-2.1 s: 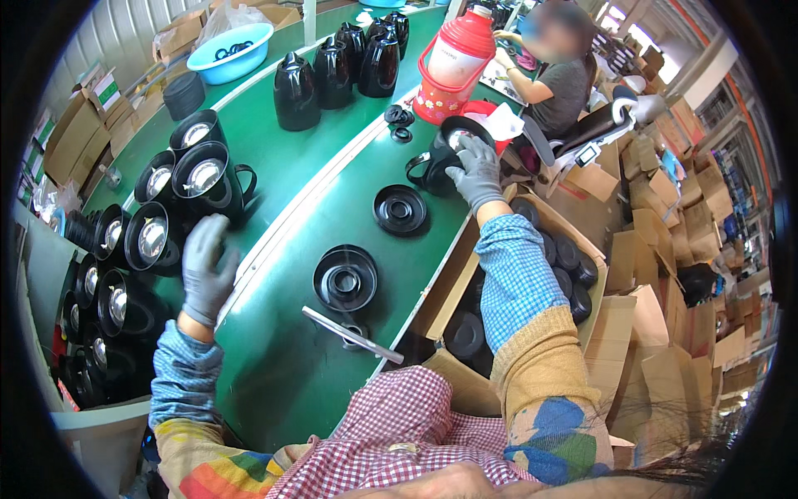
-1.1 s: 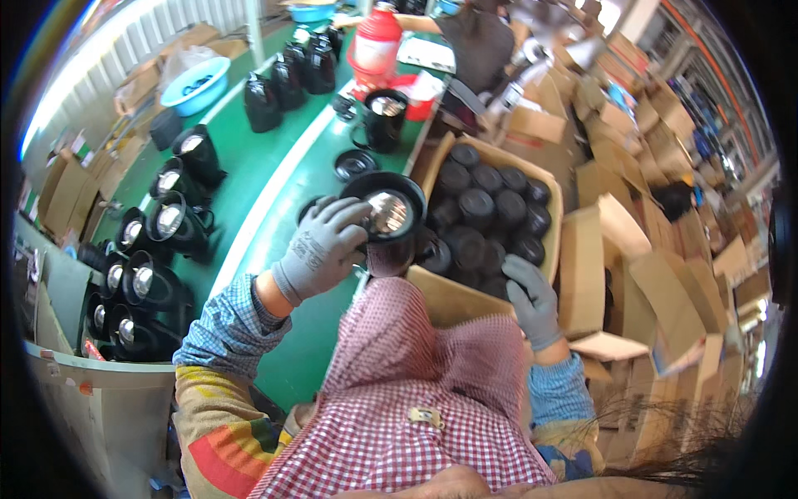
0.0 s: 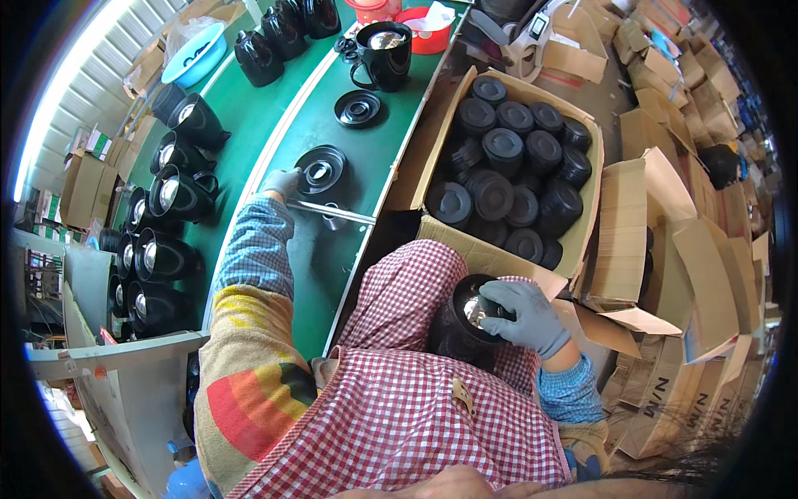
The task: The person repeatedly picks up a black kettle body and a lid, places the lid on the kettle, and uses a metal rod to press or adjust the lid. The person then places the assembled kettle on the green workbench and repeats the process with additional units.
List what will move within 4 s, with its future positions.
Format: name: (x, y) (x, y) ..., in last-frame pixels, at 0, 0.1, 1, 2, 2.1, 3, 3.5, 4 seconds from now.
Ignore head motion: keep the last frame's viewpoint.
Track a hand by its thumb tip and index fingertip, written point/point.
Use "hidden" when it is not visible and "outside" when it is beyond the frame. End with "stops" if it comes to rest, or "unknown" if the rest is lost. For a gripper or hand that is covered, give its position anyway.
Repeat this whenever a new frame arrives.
black kettle body with handle: (471, 322) (473, 316) (475, 316) (470, 333) (469, 333) (493, 333) (471, 334) (462, 330)
round black lid: (319, 171) (313, 171) (316, 141) (486, 304) (485, 304) (513, 307) (495, 308) (490, 303)
left hand: (297, 169)/(289, 174) (290, 168)/(285, 170) (293, 150)/(295, 130) (473, 285)/(485, 294) (473, 287)/(485, 294) (485, 339)/(506, 268) (478, 325)/(491, 261) (463, 288)/(471, 259)
right hand: (486, 325)/(486, 289) (493, 311)/(498, 278) (537, 266)/(540, 238) (491, 314)/(499, 317) (490, 314)/(497, 318) (498, 324)/(493, 288) (503, 326)/(496, 288) (483, 362)/(472, 308)

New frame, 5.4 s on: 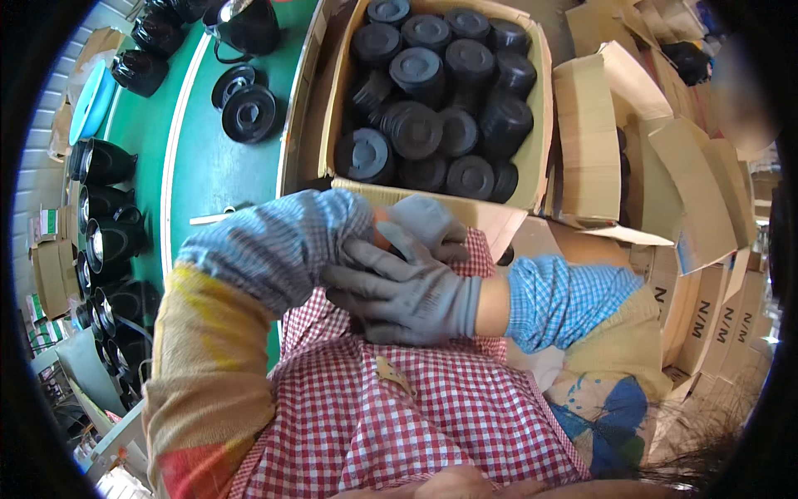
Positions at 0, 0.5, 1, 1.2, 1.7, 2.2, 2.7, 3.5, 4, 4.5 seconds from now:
black kettle body with handle: (380, 312) (384, 309) (390, 312) (396, 315) (412, 302) (364, 282) (131, 112) (142, 89) stops
black kettle body with handle: (106, 163) (106, 163) (106, 163) (106, 163) (106, 163) (106, 163) (106, 163) (101, 149) (60, 142) (417, 294)
round black lid: (393, 284) (394, 284) (397, 292) (400, 292) (415, 268) (483, 270) hidden hidden hidden hidden
left hand: (445, 255)/(459, 242) (448, 253)/(447, 237) (441, 255)/(444, 243) (425, 255)/(446, 247) (339, 175)/(350, 175) (312, 320)/(334, 282) (139, 120)/(137, 120) (101, 146)/(101, 138) (79, 165)/(64, 150) (384, 320)/(407, 309)
right hand: (374, 341)/(337, 307) (394, 333)/(354, 300) (405, 321)/(363, 295) (417, 326)/(366, 302) (414, 257)/(400, 226) (490, 266)/(442, 155) (433, 199)/(429, 182) (461, 227)/(460, 210) (453, 230)/(451, 201) (446, 264)/(446, 227)

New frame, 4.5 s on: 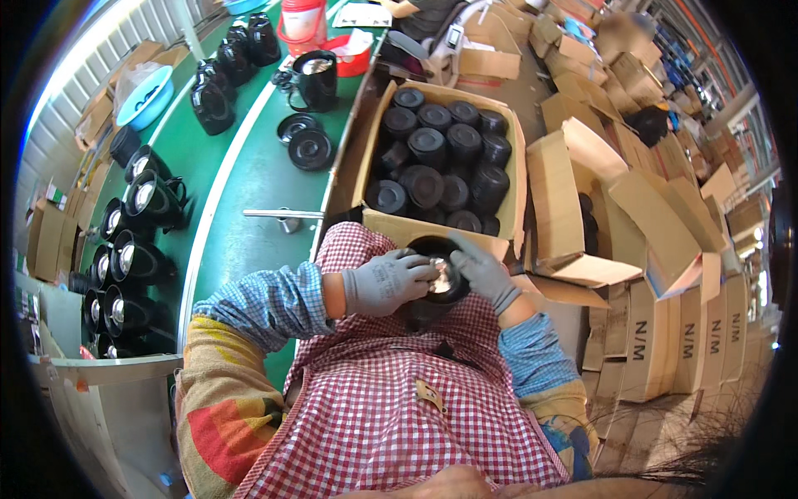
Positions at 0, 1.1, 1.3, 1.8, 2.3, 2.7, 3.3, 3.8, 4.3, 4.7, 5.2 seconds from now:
black kettle body with handle: (431, 282) (424, 294) (424, 294) (424, 313) (422, 317) (428, 314) (414, 313) (414, 316) (409, 312) (388, 311) (386, 313)
round black lid: (426, 188) (450, 182) (448, 235) (441, 277) (433, 280) (440, 274) (433, 274) (433, 276) (440, 278) (426, 277) (420, 279)
left hand: (407, 298)/(425, 288) (389, 216)/(392, 190) (434, 246)/(436, 213) (425, 255)/(440, 267) (427, 271)/(436, 269) (434, 289)/(437, 234) (430, 282)/(424, 227) (429, 275)/(424, 228) (450, 251)/(448, 246) (431, 273)/(442, 260) (448, 272)/(455, 265)
right hand: (453, 255)/(451, 236) (466, 196)/(462, 184) (476, 239)/(468, 225) (460, 290)/(448, 281) (445, 286)/(449, 286) (453, 274)/(445, 246) (437, 297)/(435, 264) (437, 309)/(435, 266) (404, 335)/(378, 284) (424, 306)/(403, 278) (415, 323)/(393, 290)

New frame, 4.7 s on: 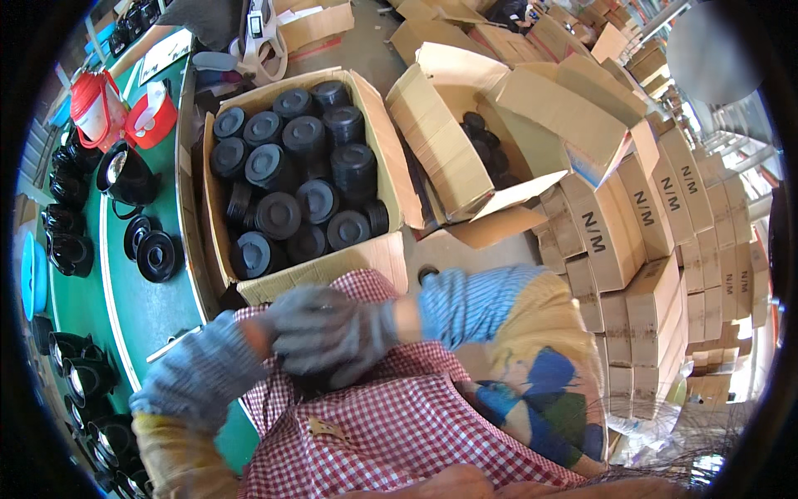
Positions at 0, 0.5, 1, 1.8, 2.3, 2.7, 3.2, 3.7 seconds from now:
black kettle body with handle: (314, 372) (314, 373) (310, 376) (346, 364) (328, 370) (340, 350) (337, 336) (337, 347)
round black lid: (318, 347) (315, 351) (309, 354) (328, 345) (315, 350) (325, 338) (319, 317) (322, 334)
left hand: (330, 320)/(335, 299) (345, 315)/(350, 300) (344, 311)/(339, 307) (319, 331)/(335, 311) (345, 327)/(340, 314) (249, 315)/(254, 304) (250, 337)/(225, 292) (322, 362)/(318, 319)
right hand: (330, 381)/(291, 371) (336, 390)/(294, 378) (306, 394)/(275, 391) (356, 360)/(305, 336) (319, 397)/(281, 369) (358, 387)/(330, 319) (354, 357)/(317, 301) (344, 365)/(323, 315)

